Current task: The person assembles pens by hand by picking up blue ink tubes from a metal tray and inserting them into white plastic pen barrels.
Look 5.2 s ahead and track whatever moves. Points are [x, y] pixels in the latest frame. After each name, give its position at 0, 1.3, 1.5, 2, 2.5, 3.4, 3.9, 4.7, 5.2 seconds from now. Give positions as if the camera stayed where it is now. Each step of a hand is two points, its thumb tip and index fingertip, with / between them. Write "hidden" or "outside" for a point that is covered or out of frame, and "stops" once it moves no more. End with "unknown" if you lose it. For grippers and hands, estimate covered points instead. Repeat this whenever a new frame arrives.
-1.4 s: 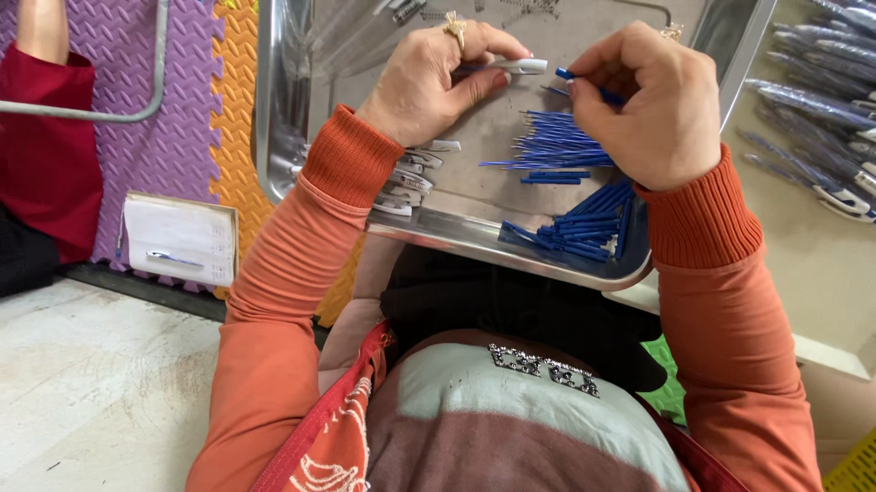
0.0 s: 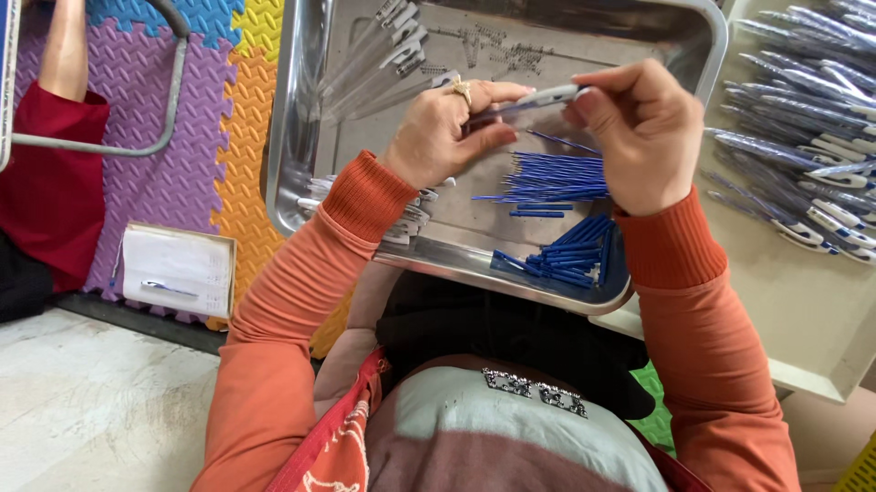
white and clear pen barrel: [408, 92] [408, 92] [408, 92] [452, 92] [456, 72] [515, 102] [521, 103] [491, 90] [500, 96]
left hand: [517, 137]/[525, 93] [410, 24]/[387, 58] [400, 25]/[369, 66] [438, 93]/[425, 89] [452, 71]/[446, 73] [497, 108]/[520, 92] [499, 111]/[525, 98] [484, 88]/[505, 82] [489, 93]/[507, 86]

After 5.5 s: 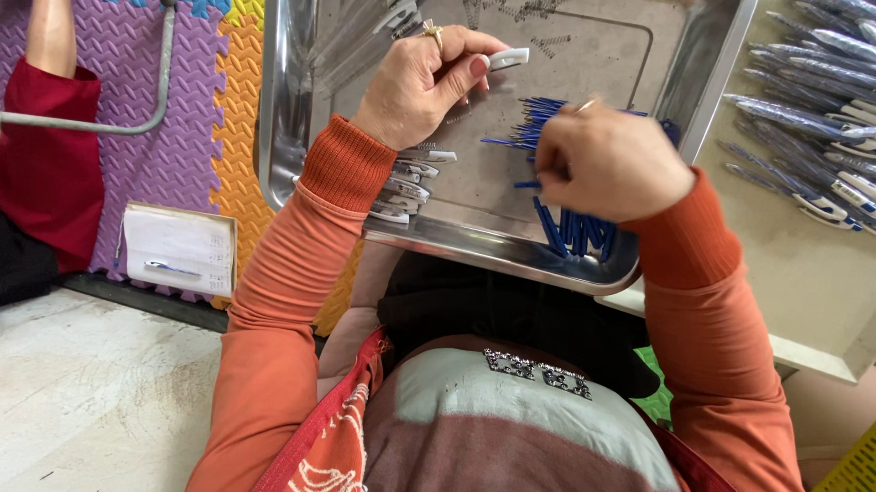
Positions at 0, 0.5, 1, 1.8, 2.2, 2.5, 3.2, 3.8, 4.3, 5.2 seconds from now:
white and clear pen barrel: [495, 61] [497, 66] [496, 74] [479, 43] [493, 56] [496, 62] [499, 72] [499, 71] [505, 85] [523, 88]
blue ink tube: hidden [592, 125] [559, 90] [523, 26] hidden hidden hidden hidden hidden hidden
blue pen plunger: hidden hidden hidden hidden hidden hidden [624, 104] [608, 112] [559, 85] [580, 75]
blue ink tube: [512, 142] [512, 142] [512, 142] [512, 142] [521, 148] [511, 100] [511, 147] stops
blue ink tube: hidden hidden hidden hidden hidden hidden [571, 91] [587, 96] [552, 71] [565, 68]
left hand: [486, 60]/[506, 53] [487, 64]/[508, 56] [490, 71]/[510, 66] [469, 47]/[493, 30] [487, 59]/[508, 48] [487, 66]/[511, 52] [491, 70]/[510, 63] [491, 67]/[510, 61] [497, 80]/[520, 71] [507, 99]/[531, 75]
right hand: [552, 180]/[551, 176] [569, 125]/[577, 122] [581, 101]/[591, 98] [540, 143]/[553, 137] [555, 154]/[568, 148] [566, 131]/[565, 120] [568, 105]/[577, 63] [561, 129]/[577, 62] [582, 79]/[574, 71] [564, 76]/[607, 71]

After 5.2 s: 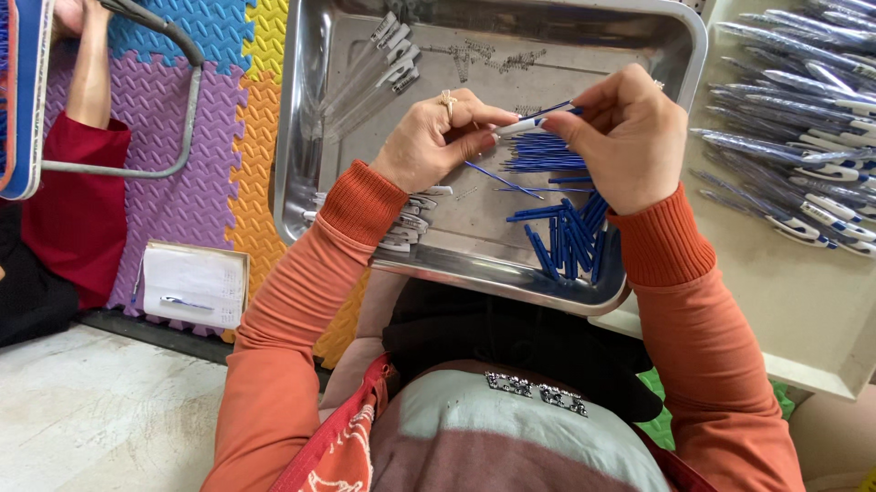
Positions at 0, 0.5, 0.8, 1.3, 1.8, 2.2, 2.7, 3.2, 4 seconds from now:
white and clear pen barrel: [509, 128] [505, 130] [509, 126] [516, 113] [515, 118] [533, 106] [528, 110] stops
blue pen plunger: [558, 116] [541, 125] [547, 113] [573, 102] [569, 103] [584, 86] [583, 92] [583, 97] hidden
blue ink tube: [545, 111] [531, 116] [523, 119] [508, 124] [512, 125] [527, 116] hidden hidden hidden
right hand: [544, 117]/[581, 112] [550, 125]/[544, 121] [552, 116]/[552, 112] [575, 96]/[574, 96] [567, 106]/[569, 103] [591, 78]/[596, 89] [582, 83]/[585, 88] [579, 86]/[594, 105] [581, 82]/[594, 106]

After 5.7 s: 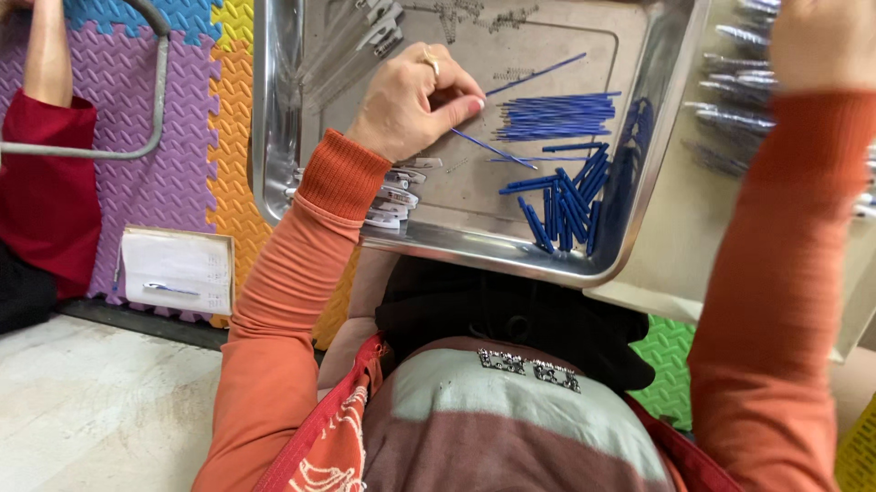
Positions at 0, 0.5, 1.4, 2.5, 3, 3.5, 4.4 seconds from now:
white and clear pen barrel: [418, 163] [418, 163] [449, 59] [487, 55] [467, 28] [476, 43] [491, 84]
left hand: [480, 95]/[477, 96] [457, 54]/[454, 59] [465, 66]/[462, 54] [491, 76]/[510, 38] [469, 44]/[472, 40] [472, 56]/[498, 23] [478, 92]/[512, 71]

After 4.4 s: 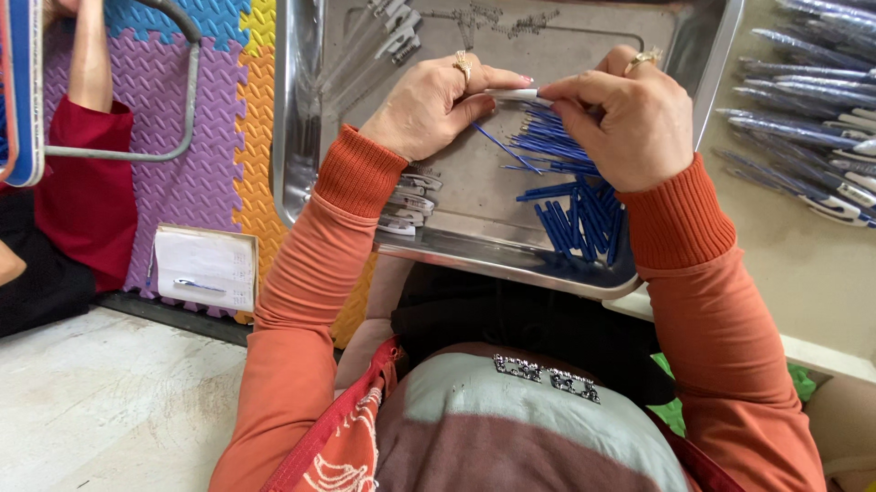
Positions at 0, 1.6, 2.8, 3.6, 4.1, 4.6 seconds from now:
white and clear pen barrel: [504, 94] hidden [514, 96] [516, 103] [531, 108] [534, 95]
blue pen plunger: hidden hidden [577, 97] [568, 104] [581, 94] [596, 83]
left hand: [492, 101]/[527, 79] [493, 72]/[462, 93] [508, 103]/[539, 80] [509, 109]/[540, 87] [520, 111]/[551, 91] [523, 108]/[545, 80]
right hand: [559, 98]/[549, 91] [537, 232]/[576, 212] [599, 103]/[579, 93] [584, 110]/[570, 97] [578, 108]/[562, 98] [616, 73]/[625, 73]

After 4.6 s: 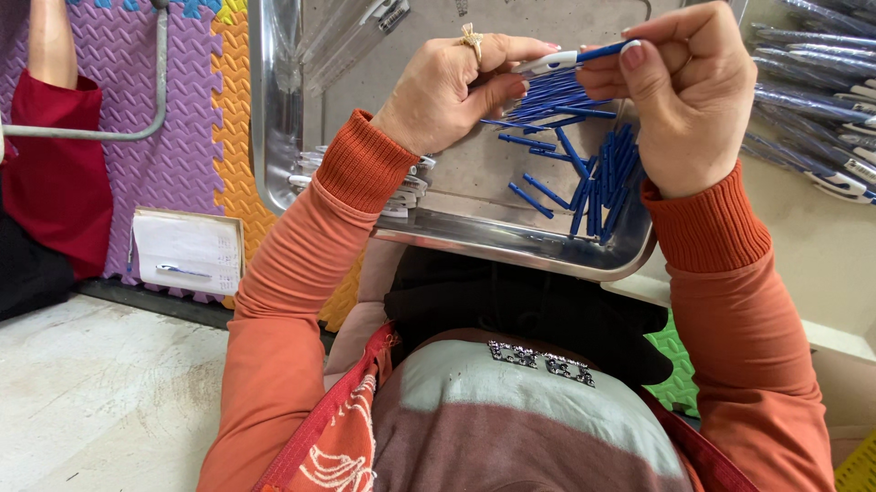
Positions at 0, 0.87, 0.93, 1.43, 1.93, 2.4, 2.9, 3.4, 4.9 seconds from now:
blue ink tube: [517, 124] [517, 124] [517, 124] [517, 124] [517, 124] [517, 124] [517, 124] [515, 125] [584, 21]
white and clear pen barrel: [537, 66] [541, 79] [543, 77] [568, 61] [569, 64] [686, 19] hidden hidden hidden
blue pen plunger: [605, 52] [585, 60] [599, 59] [631, 40] [630, 44] hidden hidden hidden hidden
left hand: [525, 80]/[549, 49] [540, 101]/[566, 60] [540, 103]/[565, 54] [516, 81]/[542, 66] [520, 90]/[546, 86] [516, 69]/[530, 71] [511, 56]/[519, 53] [500, 128]/[493, 113] outside
right hand: [628, 40]/[638, 41] [592, 61]/[605, 67] [600, 51]/[611, 58] [639, 27]/[633, 32] [636, 29]/[628, 35] [830, 30]/[808, 31] unknown

